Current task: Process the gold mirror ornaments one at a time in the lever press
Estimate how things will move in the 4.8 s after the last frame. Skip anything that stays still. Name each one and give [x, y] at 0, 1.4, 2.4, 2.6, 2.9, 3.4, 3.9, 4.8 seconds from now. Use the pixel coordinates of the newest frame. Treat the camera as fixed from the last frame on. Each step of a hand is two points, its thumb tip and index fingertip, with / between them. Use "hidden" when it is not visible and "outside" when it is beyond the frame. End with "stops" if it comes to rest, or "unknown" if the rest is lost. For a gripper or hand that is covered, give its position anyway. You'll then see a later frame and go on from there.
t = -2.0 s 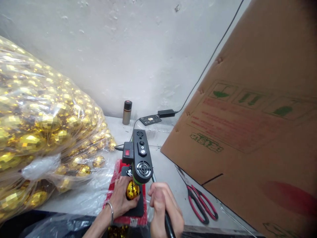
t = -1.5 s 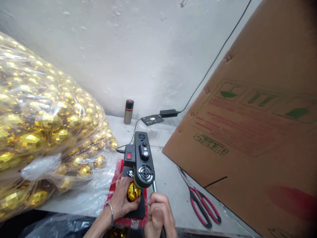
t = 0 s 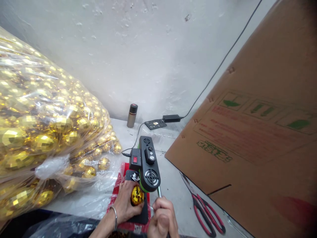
gold mirror ball ornament: [104, 164] [104, 164] [121, 193] [130, 191] [134, 192] [138, 194] stops
metal press lever with black grip: [166, 232] [170, 229] [175, 230] [174, 231] [175, 233] [173, 233] [172, 237] [167, 237]
left hand: [139, 203]/[140, 189] [112, 195]/[114, 180] [122, 192]/[121, 182] [132, 194]/[129, 181] [135, 197]/[133, 182] [139, 198]/[137, 186] [137, 199]/[135, 186] [136, 199]/[134, 186]
right hand: [164, 214]/[150, 222] [163, 203]/[152, 215] [167, 198]/[157, 214] [165, 202]/[155, 214] [167, 203]/[155, 214] [165, 203]/[154, 211] [166, 206]/[154, 220] [164, 212]/[152, 223]

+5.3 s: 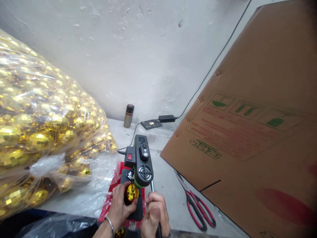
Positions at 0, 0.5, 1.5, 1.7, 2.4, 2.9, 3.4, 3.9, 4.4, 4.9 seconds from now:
gold mirror ball ornament: hidden hidden hidden hidden [101, 178] [121, 193] [130, 191] [132, 193] stops
metal press lever with black grip: [158, 227] [153, 227] [160, 221] [160, 222] [161, 221] [169, 211] [168, 218] [159, 227] stops
left hand: [131, 197]/[130, 184] [133, 196]/[130, 184] [101, 156]/[104, 155] unknown
right hand: [156, 207]/[145, 216] [154, 209]/[142, 215] [156, 197]/[145, 210] [156, 197]/[144, 207] [157, 196]/[146, 211] [159, 185]/[150, 201] [158, 189]/[149, 200] [156, 202]/[143, 212] [155, 205]/[145, 215] [154, 205]/[145, 215]

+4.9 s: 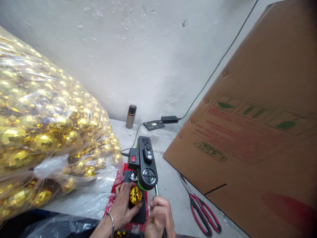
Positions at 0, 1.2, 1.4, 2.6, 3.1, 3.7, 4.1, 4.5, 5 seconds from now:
gold mirror ball ornament: [135, 195] [125, 227] hidden hidden hidden hidden hidden hidden hidden
gold mirror ball ornament: hidden hidden hidden [130, 192] [134, 195] stops
metal press lever with black grip: [163, 231] [167, 228] [165, 227] [173, 224] [172, 227] [165, 232] stops
left hand: [138, 203]/[137, 187] [119, 201]/[117, 184] [117, 162]/[119, 158] [133, 196]/[128, 183] [137, 200]/[137, 188] [137, 203]/[136, 189] [136, 203]/[136, 189] [137, 203]/[135, 190] [137, 203]/[136, 187]
right hand: [159, 210]/[149, 220] [161, 199]/[151, 211] [158, 201]/[149, 214] [162, 195]/[155, 208] [164, 197]/[153, 210] [160, 208]/[149, 221] stops

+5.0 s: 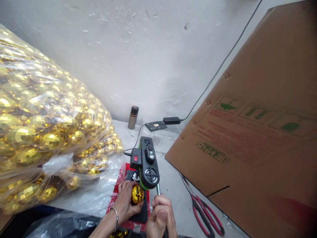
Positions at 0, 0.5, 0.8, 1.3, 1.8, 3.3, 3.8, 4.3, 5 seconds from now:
gold mirror ball ornament: hidden hidden hidden hidden [106, 165] [137, 195] stops
metal press lever with black grip: [165, 229] [159, 229] [176, 218] [168, 226] [173, 221] [166, 230] stops
left hand: [138, 203]/[138, 187] [139, 202]/[139, 186] [138, 203]/[138, 186] [107, 159]/[111, 157] [114, 163]/[108, 159] [141, 201]/[138, 190] [142, 201]/[138, 190] [142, 201]/[137, 190] [143, 201]/[138, 187]
right hand: [162, 209]/[151, 217] [158, 213]/[147, 217] [166, 192]/[157, 207] [162, 197]/[153, 209] [164, 194]/[156, 209] [162, 206]/[150, 215] [163, 209]/[150, 219] [163, 210]/[151, 219] [164, 212]/[151, 218]

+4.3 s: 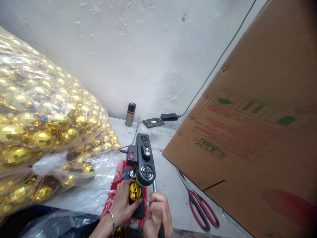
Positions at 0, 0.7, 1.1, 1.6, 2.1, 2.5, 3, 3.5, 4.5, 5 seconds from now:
gold mirror ball ornament: [135, 192] [135, 191] [135, 190] [128, 210] hidden hidden hidden hidden hidden hidden
gold mirror ball ornament: hidden hidden hidden hidden hidden [105, 165] [118, 188] [129, 188] [135, 191] [135, 191]
metal press lever with black grip: [161, 227] [161, 228] [155, 226] [167, 217] [163, 219] [165, 220] [169, 215] [171, 213] [163, 224] [161, 225]
left hand: [139, 197]/[135, 186] [140, 197]/[136, 183] [139, 197]/[136, 182] [128, 218]/[127, 197] [107, 147]/[106, 145] [110, 165]/[107, 158] [118, 181]/[119, 178] [131, 191]/[126, 179] [139, 197]/[134, 182] [139, 198]/[135, 183]
right hand: [158, 206]/[147, 215] [160, 208]/[146, 215] [156, 208]/[144, 212] [161, 190]/[151, 204] [156, 195]/[148, 207] [157, 194]/[148, 206] [163, 187]/[153, 204] [162, 186]/[154, 204] [157, 200]/[148, 211] [159, 205]/[147, 215]

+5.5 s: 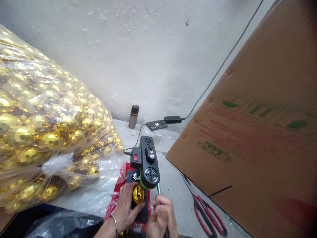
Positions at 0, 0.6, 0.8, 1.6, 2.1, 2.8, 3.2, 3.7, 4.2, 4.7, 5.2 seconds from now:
gold mirror ball ornament: hidden hidden hidden hidden hidden [116, 185] [132, 192] [137, 194] stops
metal press lever with black grip: [166, 230] [166, 231] [165, 231] [177, 218] [168, 224] [177, 219] [177, 221] [175, 224] [167, 230] [167, 228] [167, 228]
left hand: [143, 201]/[138, 186] [143, 201]/[138, 185] [142, 201]/[138, 185] [139, 205]/[137, 188] [108, 155]/[110, 152] [117, 182]/[118, 176] [135, 195]/[130, 181] [140, 201]/[137, 187] stops
right hand: [162, 209]/[151, 218] [162, 208]/[151, 218] [162, 209]/[150, 218] [165, 192]/[155, 208] [164, 199]/[152, 211] [166, 188]/[158, 207] [166, 191]/[158, 208] [169, 192]/[158, 207] [164, 207]/[151, 220] stops

